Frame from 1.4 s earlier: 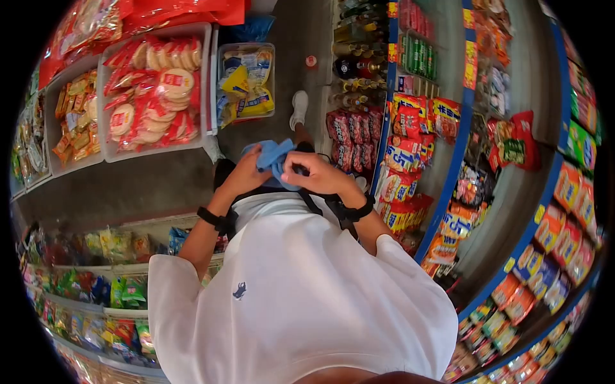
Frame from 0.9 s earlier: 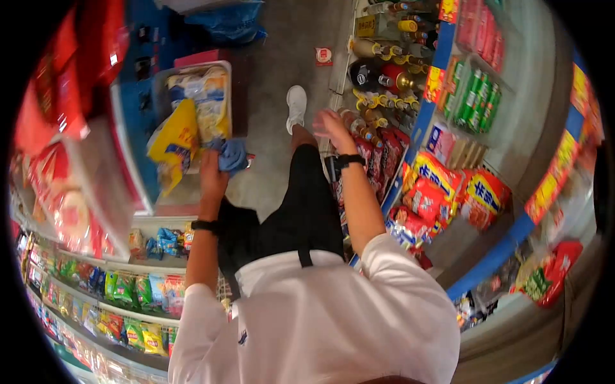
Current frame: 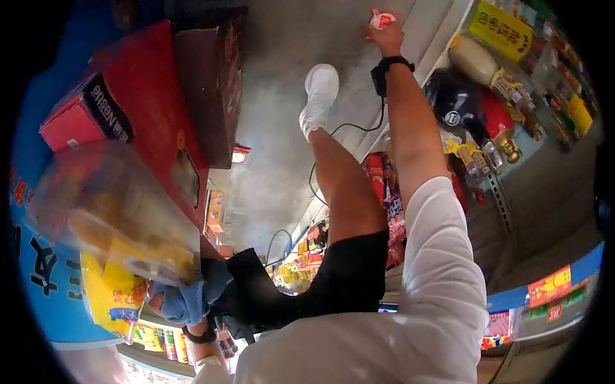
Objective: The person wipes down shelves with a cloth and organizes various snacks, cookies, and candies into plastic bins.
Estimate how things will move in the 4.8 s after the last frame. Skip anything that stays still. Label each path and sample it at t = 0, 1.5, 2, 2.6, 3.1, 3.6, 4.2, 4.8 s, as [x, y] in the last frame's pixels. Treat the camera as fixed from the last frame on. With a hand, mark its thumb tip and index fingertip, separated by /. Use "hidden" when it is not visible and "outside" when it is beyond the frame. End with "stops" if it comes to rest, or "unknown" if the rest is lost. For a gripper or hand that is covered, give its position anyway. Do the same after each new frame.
blue cleaning cloth: [192, 296] [219, 293] [200, 246] [219, 298] [187, 364] outside outside [102, 369]
red and white rice cracker packet: [382, 20] [256, 283] [241, 221] [253, 273] outside hidden hidden hidden
red and white rice cracker packet: [240, 154] [240, 154] [252, 159] [267, 167] [288, 323] outside hidden [83, 357]
left hand: [189, 292]/[172, 289] [189, 303]/[187, 302] [156, 283]/[148, 278] [200, 307]/[195, 305] [185, 358]/[185, 365] outside unknown
right hand: [367, 22]/[387, 17] [263, 194]/[266, 181] [243, 167]/[245, 160] [269, 175]/[274, 169] [280, 337]/[303, 330] unknown

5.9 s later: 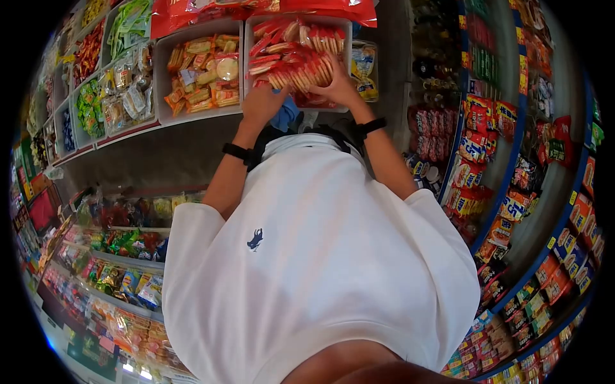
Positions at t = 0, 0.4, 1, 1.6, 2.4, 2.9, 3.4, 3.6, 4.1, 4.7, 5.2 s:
blue cleaning cloth: [283, 113] [276, 111] [279, 100] [273, 111] [251, 112] [251, 116] [262, 124] [268, 129] [252, 128] [168, 135] [168, 138]
stack of red rice cracker packets: [302, 75] [302, 73] [313, 65] [309, 72] [299, 75] [318, 71] [307, 75] [300, 78] [311, 76] stops
round rice cracker packet: [227, 68] [227, 68] [227, 68] [227, 68] [227, 68] [227, 68] [227, 68] [227, 68] [227, 68] [216, 69] [253, 55]
left hand: [289, 83]/[268, 91] [290, 78]/[285, 76] [300, 65]/[293, 72] [293, 81]/[278, 85] [264, 85]/[260, 69] [264, 90]/[256, 87] [270, 103]/[272, 77] [274, 103]/[276, 77] [249, 108]/[244, 95] [170, 131]/[164, 123] [167, 129]/[164, 121]
right hand: [308, 84]/[329, 49] [311, 80]/[329, 55] [324, 71]/[349, 58] [326, 74]/[353, 63] [307, 73]/[320, 51] [270, 91]/[258, 72] [315, 74]/[331, 52] [307, 75]/[318, 53] [271, 117]/[264, 86] [207, 77]/[204, 58] [214, 85]/[216, 80]

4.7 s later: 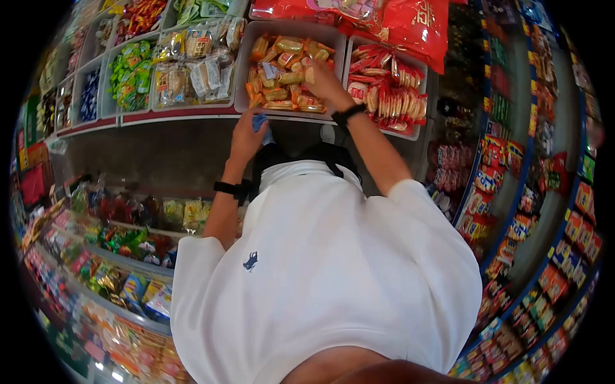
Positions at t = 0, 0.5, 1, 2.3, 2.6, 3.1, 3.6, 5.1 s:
blue cleaning cloth: [260, 125] [254, 128] [288, 108] [253, 116] [283, 114] [345, 137] [356, 127] [294, 123]
round rice cracker packet: [310, 73] [359, 72] [408, 75] stops
clear plastic bin of orange-wrapped snacks: [289, 72] [289, 72] [289, 72] [289, 72] [289, 72] [289, 72] [291, 76] [234, 186]
left hand: [264, 121]/[258, 111] [255, 119]/[252, 110] [292, 106]/[290, 96] [292, 115]/[299, 104] [284, 122]/[283, 101] [264, 117]/[266, 126] [278, 109]/[282, 109] [218, 230]/[226, 222]
right hand: [304, 78]/[305, 58] [313, 88]/[315, 83] [399, 70]/[405, 63] [307, 125]/[307, 110] [275, 137]/[284, 114] [347, 140]/[352, 124] [357, 130]/[365, 118] [291, 130]/[289, 116]

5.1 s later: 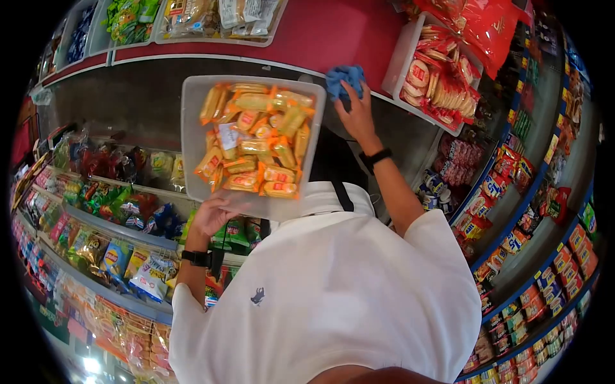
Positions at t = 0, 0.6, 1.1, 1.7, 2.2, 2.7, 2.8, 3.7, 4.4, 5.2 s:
blue cleaning cloth: [344, 83] [341, 19] [315, 28] [315, 36] [367, 49] [317, 52] [353, 63] [320, 29] [372, 29] [369, 7]
clear plastic bin of orange-wrapped snacks: [254, 144] [204, 162] [199, 159] [198, 148] [197, 149] [196, 144] [193, 144] [192, 145] [195, 138] [200, 119]
left hand: [222, 196]/[231, 186] [209, 220]/[212, 208] [209, 219]/[207, 208] [207, 212]/[204, 192] [205, 211]/[204, 192] [201, 208]/[201, 189] [201, 207]/[200, 188] [200, 208]/[200, 189] [197, 203]/[197, 184] [203, 198]/[200, 173]
right hand: [338, 90]/[340, 73] [329, 3]/outside [290, 50]/[290, 40] [295, 53]/[289, 49] [336, 44]/[349, 31] [290, 60]/[288, 53] [318, 63]/[319, 59] [306, 52]/[302, 49] [347, 34]/[358, 22] [342, 14]/[357, 2]

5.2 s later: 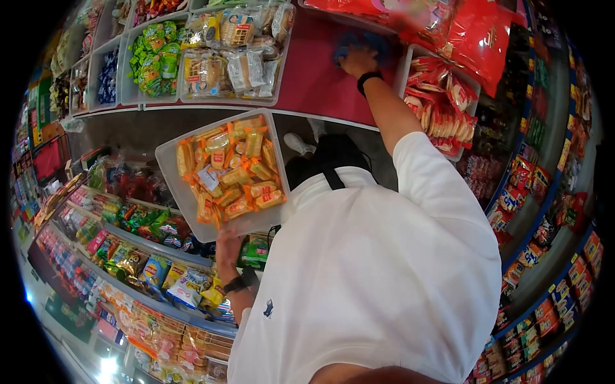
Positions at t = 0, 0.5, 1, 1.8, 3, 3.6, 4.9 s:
blue cleaning cloth: [361, 47] [336, 89] [362, 55] [358, 77] [319, 101] [359, 114] [343, 116]
clear plastic bin of orange-wrapped snacks: [227, 173] [223, 164] [213, 180] [216, 180] [220, 170] [221, 169] [211, 174]
left hand: [233, 229]/[230, 209] [225, 222]/[223, 203] [219, 234]/[216, 215] [222, 233]/[222, 217] [218, 223]/[219, 212] [216, 221]/[218, 205] [215, 229]/[212, 209]
right hand: [338, 59]/[350, 43] [316, 93]/[329, 74] [353, 55]/[371, 49] [354, 53]/[366, 57] [294, 103]/[305, 90] [346, 115]/[357, 103] [332, 125]/[334, 112]

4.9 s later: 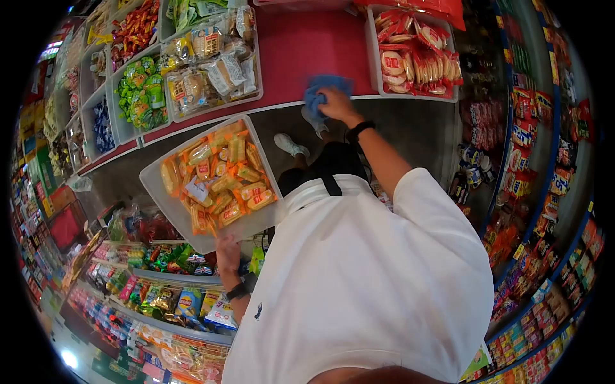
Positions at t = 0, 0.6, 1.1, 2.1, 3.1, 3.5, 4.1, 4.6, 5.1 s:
blue cleaning cloth: [327, 92] [286, 62] [293, 30] [300, 26] [325, 112] [367, 147] [413, 124] [418, 115] [418, 117]
clear plastic bin of orange-wrapped snacks: [214, 181] [221, 195] [226, 197] [214, 191] [176, 184] [194, 139] [318, 57] [323, 51] [318, 57]
left hand: [230, 234]/[223, 217] [241, 246]/[233, 231] [247, 246]/[236, 232] [239, 243]/[230, 230] [208, 230]/[202, 216] [205, 203]/[203, 183] [284, 128]/[294, 116] [306, 101]/[313, 94] [307, 101]/[312, 95]
right hand: [319, 103]/[317, 91] [278, 87]/[267, 74] [285, 43]/[285, 30] [291, 40]/[287, 28] [332, 110]/[326, 105] [356, 127]/[361, 125] [425, 104]/[420, 98] [427, 97]/[418, 96] [426, 99]/[419, 96]

